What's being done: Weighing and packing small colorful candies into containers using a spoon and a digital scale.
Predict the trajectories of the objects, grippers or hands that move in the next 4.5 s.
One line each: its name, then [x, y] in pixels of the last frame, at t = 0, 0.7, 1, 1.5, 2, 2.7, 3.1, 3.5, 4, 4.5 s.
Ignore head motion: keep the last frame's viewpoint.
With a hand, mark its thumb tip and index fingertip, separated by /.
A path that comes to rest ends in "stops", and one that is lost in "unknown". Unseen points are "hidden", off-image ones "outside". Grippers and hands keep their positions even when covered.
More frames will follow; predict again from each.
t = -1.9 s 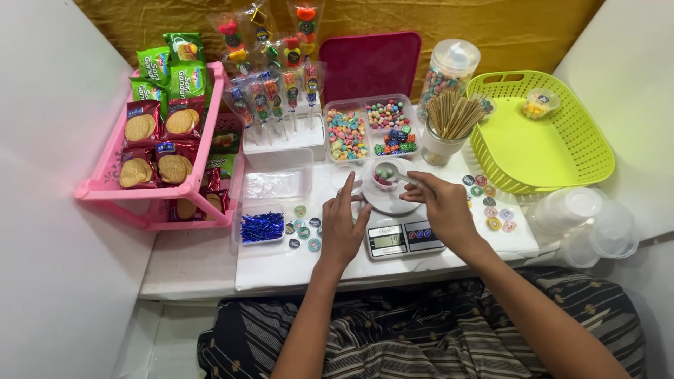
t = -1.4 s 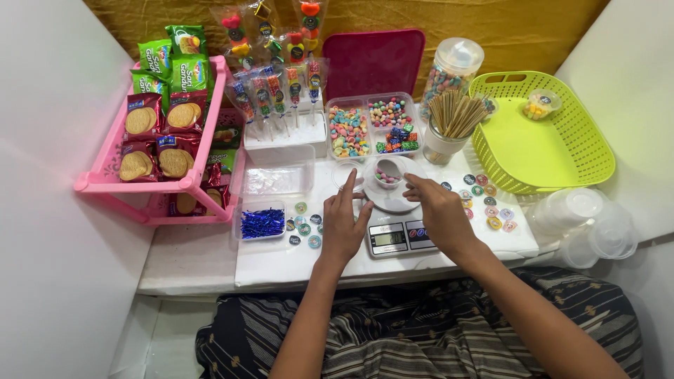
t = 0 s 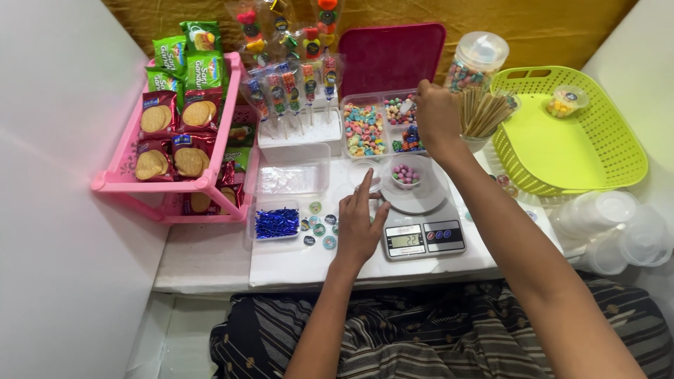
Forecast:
right hand: [413, 97]/[421, 97] [407, 77]/[411, 79] [404, 82]/[406, 78] [416, 101]/[416, 98] [417, 111]/[421, 110] [418, 98]/[420, 94] [423, 107]/[424, 111] [420, 106]/[419, 113] [425, 108]/[423, 114] [424, 111]/[421, 111]

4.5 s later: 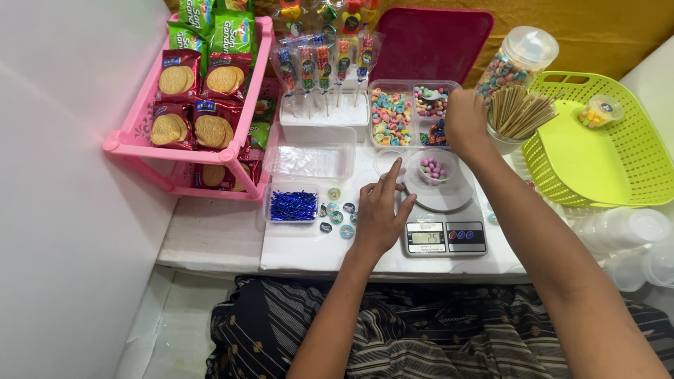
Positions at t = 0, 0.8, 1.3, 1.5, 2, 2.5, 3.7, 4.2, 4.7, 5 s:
small metal spoon: [437, 96] [434, 94] [438, 97] [437, 97] [440, 98] [457, 137] [470, 170] stops
right hand: [458, 109]/[455, 108] [454, 105]/[454, 103] [452, 106]/[446, 102] [450, 108]/[444, 103] [454, 108]/[444, 106] [484, 148]/[471, 142] [508, 173]/[486, 166] [509, 167]/[484, 165] [505, 168]/[480, 169] [505, 166]/[480, 170]

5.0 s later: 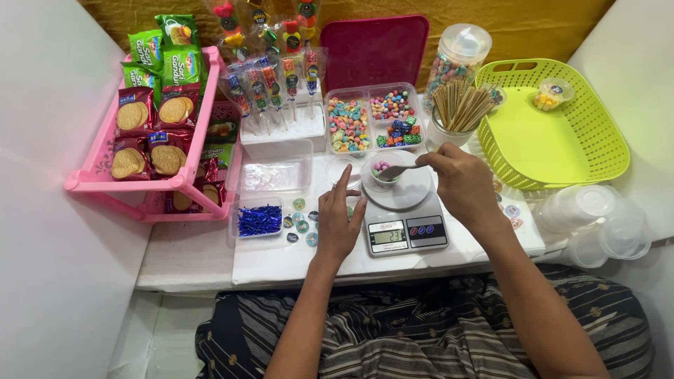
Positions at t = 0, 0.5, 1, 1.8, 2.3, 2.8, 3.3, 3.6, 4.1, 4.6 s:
small metal spoon: [404, 168] [400, 163] [414, 143] [389, 97] [388, 95] [390, 98] [387, 100] [387, 96] [385, 91] [387, 90]
right hand: [437, 158]/[415, 164] [431, 155]/[413, 159] [438, 154]/[428, 146] [398, 99]/[389, 90] [397, 80]/[390, 85] [400, 94]/[388, 93] [401, 98]/[386, 97] [402, 91]/[387, 90] [400, 79]/[385, 82] [398, 77]/[387, 82]

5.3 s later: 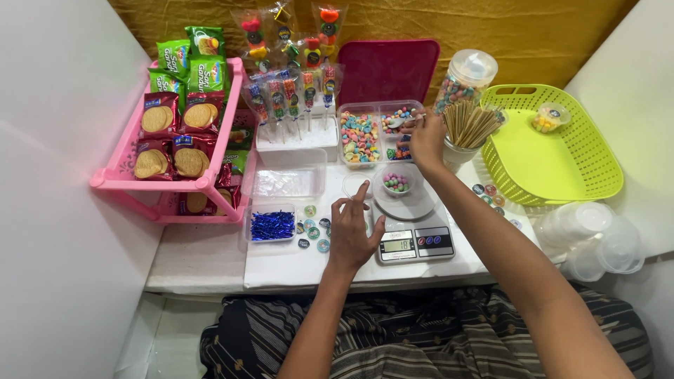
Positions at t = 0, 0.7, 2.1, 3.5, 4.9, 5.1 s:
small metal spoon: [405, 120] [403, 118] [418, 141] [422, 113] [416, 117] [417, 115]
right hand: [419, 113]/[408, 116] [417, 113]/[407, 114] [452, 143]/[436, 137] [427, 101]/[424, 101] [433, 122]/[421, 115] [436, 121]/[424, 114]

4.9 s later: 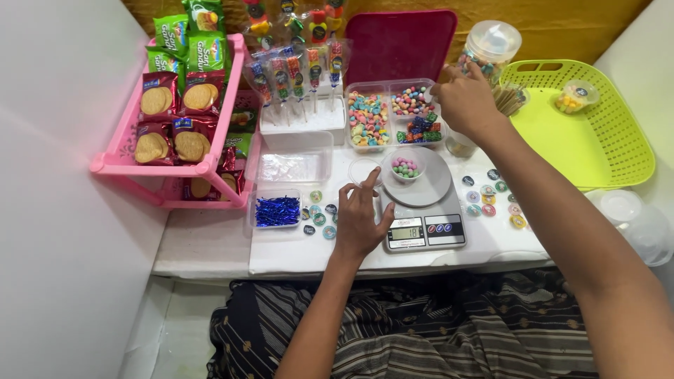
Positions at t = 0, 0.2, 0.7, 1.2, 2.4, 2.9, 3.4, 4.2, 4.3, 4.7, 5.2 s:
small metal spoon: [430, 95] [431, 93] hidden hidden [424, 100] [426, 95] [428, 91] [432, 151] [434, 157] [445, 150] [434, 85]
right hand: [448, 101]/[435, 93] [451, 99]/[439, 92] [433, 86]/[435, 87] [418, 82]/[423, 83] [428, 114]/[429, 109] [430, 115]/[428, 106] [431, 103]/[430, 98] [462, 174]/[446, 162] [459, 182]/[443, 168] [480, 178]/[457, 163] [442, 75]/[438, 82]

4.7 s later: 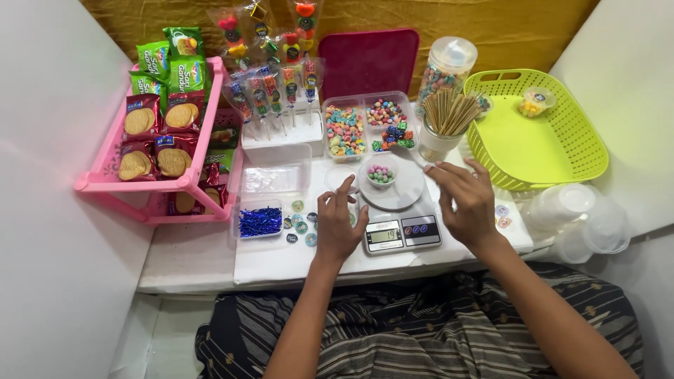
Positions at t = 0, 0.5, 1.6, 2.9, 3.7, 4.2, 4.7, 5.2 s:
small metal spoon: [411, 158] [401, 100] [391, 102] [396, 122] [395, 155] [397, 173] [400, 175] [406, 160]
right hand: [444, 182]/[423, 169] [407, 91]/[404, 97] [402, 98]/[394, 99] [417, 135]/[411, 127] [423, 166]/[405, 164] [427, 176]/[407, 175] [431, 181]/[413, 179] [441, 171]/[418, 167]

